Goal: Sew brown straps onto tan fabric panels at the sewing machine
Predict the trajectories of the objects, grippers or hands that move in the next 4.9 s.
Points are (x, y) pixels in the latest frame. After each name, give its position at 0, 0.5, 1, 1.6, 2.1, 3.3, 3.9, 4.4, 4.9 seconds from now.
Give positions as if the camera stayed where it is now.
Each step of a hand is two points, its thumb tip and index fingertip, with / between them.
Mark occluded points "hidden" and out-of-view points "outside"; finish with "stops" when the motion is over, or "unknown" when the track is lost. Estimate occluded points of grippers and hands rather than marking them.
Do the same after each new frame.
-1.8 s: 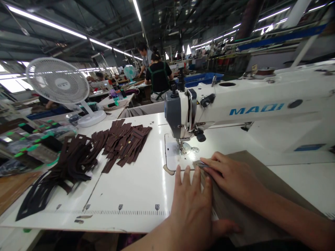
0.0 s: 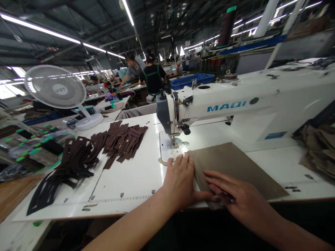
tan fabric panel: (232, 173) (224, 170) (215, 162) (215, 164) (215, 163) (226, 169) (218, 167) (212, 166) (216, 172)
brown zipper strip: hidden hidden hidden hidden hidden hidden hidden (155, 170) (159, 180)
small metal thread snips: (224, 195) (203, 175) (229, 183) (244, 191) (242, 190) (216, 188) (211, 188) stops
left hand: (216, 198)/(194, 160) (214, 198)/(190, 160) (186, 169)/(185, 166) (186, 167)/(183, 168) (185, 166)/(191, 168) (220, 213)/(192, 157) (132, 134)/(134, 135) (156, 181)/(157, 180) (161, 207)/(161, 179)
right hand: (220, 188)/(205, 183) (198, 177)/(203, 177) (218, 181)/(225, 185) (234, 188)/(242, 195) (237, 187)/(229, 186) (207, 180)/(191, 169) unknown

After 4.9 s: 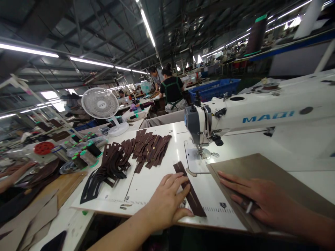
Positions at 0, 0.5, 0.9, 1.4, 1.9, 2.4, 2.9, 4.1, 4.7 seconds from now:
tan fabric panel: (259, 190) (252, 186) (256, 187) (257, 185) (255, 181) (244, 169) (242, 167) (251, 178) (251, 178)
brown zipper strip: (189, 189) (184, 178) (184, 181) (193, 215) (217, 177) (216, 178) (216, 177) (218, 183) (218, 182)
small metal thread snips: (250, 207) (245, 205) (242, 203) (232, 185) (231, 188) (236, 187) (237, 184) (241, 193) (239, 194)
left hand: (195, 217)/(192, 188) (204, 213)/(185, 173) (185, 196)/(186, 175) (187, 226)/(194, 213) (208, 174)/(212, 167) (209, 176)/(211, 172) (210, 173)/(212, 170) (230, 211)/(213, 167) (230, 213)/(214, 165)
right hand: (234, 194)/(217, 179) (231, 193)/(214, 179) (228, 191)/(213, 178) (227, 180)/(211, 170) (223, 179)/(208, 173) (225, 184)/(209, 164) (228, 180)/(211, 163) (225, 190)/(212, 171) (224, 195)/(212, 174)

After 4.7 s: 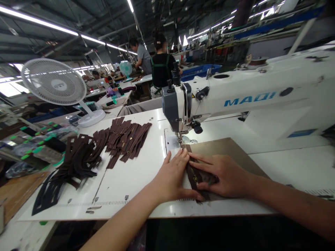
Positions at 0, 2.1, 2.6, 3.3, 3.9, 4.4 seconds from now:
brown slotted strap: hidden hidden (75, 163) (162, 188) (164, 212) (197, 173)
small metal thread snips: (212, 181) hidden hidden (205, 181) (206, 181) (208, 178)
left hand: (203, 202)/(191, 154) (110, 163)/(112, 157) (89, 152)/(87, 153) (164, 237)/(163, 169) (155, 195)/(164, 183) (186, 158)/(188, 153)

